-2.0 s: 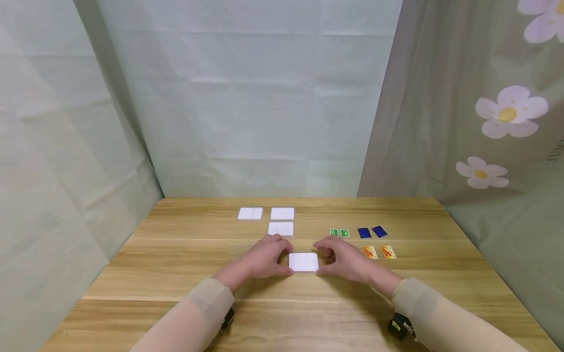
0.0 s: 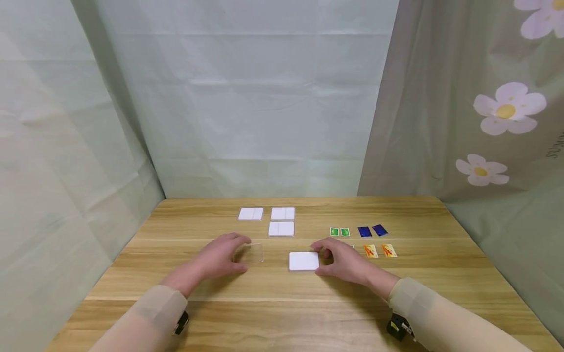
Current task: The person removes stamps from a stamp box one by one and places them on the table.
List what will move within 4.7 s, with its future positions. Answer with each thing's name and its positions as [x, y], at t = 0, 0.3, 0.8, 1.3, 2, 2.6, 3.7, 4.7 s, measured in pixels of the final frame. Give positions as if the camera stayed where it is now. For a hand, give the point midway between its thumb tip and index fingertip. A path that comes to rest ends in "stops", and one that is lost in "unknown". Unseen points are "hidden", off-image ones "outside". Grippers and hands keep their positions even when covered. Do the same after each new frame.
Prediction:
white stamp box: [304, 261] [304, 261] [304, 261] [304, 261] [303, 261] [304, 261] [303, 261] [288, 261]
clear plastic lid: [249, 254] [249, 253] [249, 253] [258, 255] [294, 255] [302, 258] [303, 259] [288, 260]
left hand: [239, 255] [236, 254] [236, 253] [246, 256] [278, 257] [289, 261] [290, 265] [274, 263]
right hand: [305, 261] [305, 262] [305, 261] [305, 261] [305, 260] [305, 261] [303, 261] [288, 261]

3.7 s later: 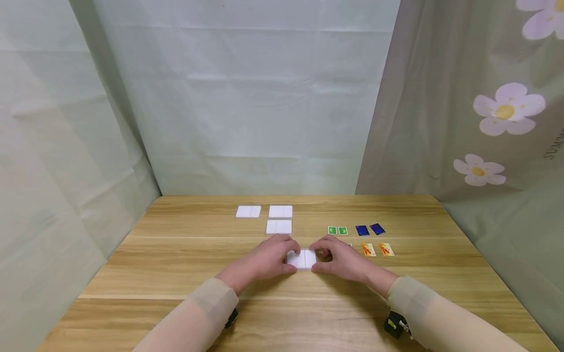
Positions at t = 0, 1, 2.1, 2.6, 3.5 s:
white stamp box: [301, 260] [286, 259] [262, 257] [258, 258] [248, 236]
clear plastic lid: [301, 258] [286, 258] [262, 256] [258, 257] [248, 235]
left hand: [288, 264] [272, 262] [248, 260] [241, 269] [232, 247]
right hand: [301, 260] [286, 260] [267, 270] [263, 273] [245, 252]

